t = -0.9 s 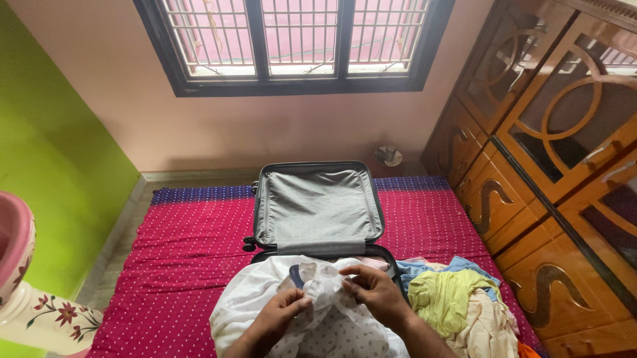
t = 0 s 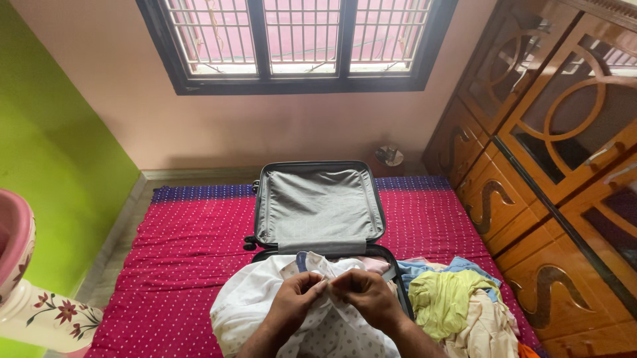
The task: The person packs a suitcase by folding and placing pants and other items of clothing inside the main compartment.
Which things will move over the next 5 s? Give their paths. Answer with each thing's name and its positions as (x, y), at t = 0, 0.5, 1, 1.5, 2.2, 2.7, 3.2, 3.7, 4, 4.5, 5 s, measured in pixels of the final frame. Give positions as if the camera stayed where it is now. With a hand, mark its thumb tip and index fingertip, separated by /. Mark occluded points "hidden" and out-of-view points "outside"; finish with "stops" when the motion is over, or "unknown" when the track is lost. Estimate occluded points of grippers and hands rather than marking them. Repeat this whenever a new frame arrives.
white patterned shirt: (314, 313) (314, 314) (316, 314) (314, 322) (309, 326) (308, 328) (307, 329) (309, 331) (309, 319) stops
left hand: (323, 283)/(328, 285) (322, 286)/(330, 288) (322, 289)/(327, 290) (321, 295)/(323, 294) (319, 297)/(326, 299) (321, 296)/(324, 304) (323, 296)/(326, 298) (319, 285)/(317, 287) (310, 258)/(309, 261) (334, 267)/(330, 243) (324, 268)/(318, 255)
right hand: (336, 290)/(332, 287) (339, 291)/(335, 287) (336, 291)/(334, 288) (328, 301)/(321, 286) (330, 303)/(332, 296) (329, 307)/(329, 300) (333, 299)/(333, 294) (329, 295)/(326, 287) (337, 288)/(335, 279) (353, 251)/(348, 249) (344, 271)/(338, 262)

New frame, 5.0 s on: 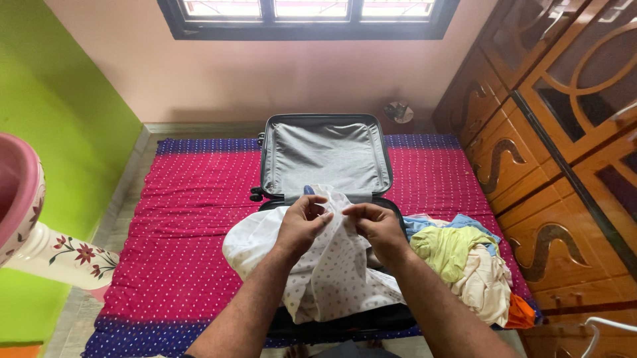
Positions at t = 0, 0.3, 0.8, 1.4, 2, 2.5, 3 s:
left hand: (331, 215)/(326, 202) (332, 221)/(330, 199) (327, 231)/(320, 228) (327, 221)/(329, 216) (329, 219)/(326, 206) (328, 222)/(324, 201) (328, 226)/(321, 207)
right hand: (352, 217)/(345, 209) (346, 220)/(342, 209) (348, 217)/(345, 211) (341, 230)/(338, 224) (338, 228)/(336, 225) (338, 226)/(335, 213) (338, 234)/(329, 222)

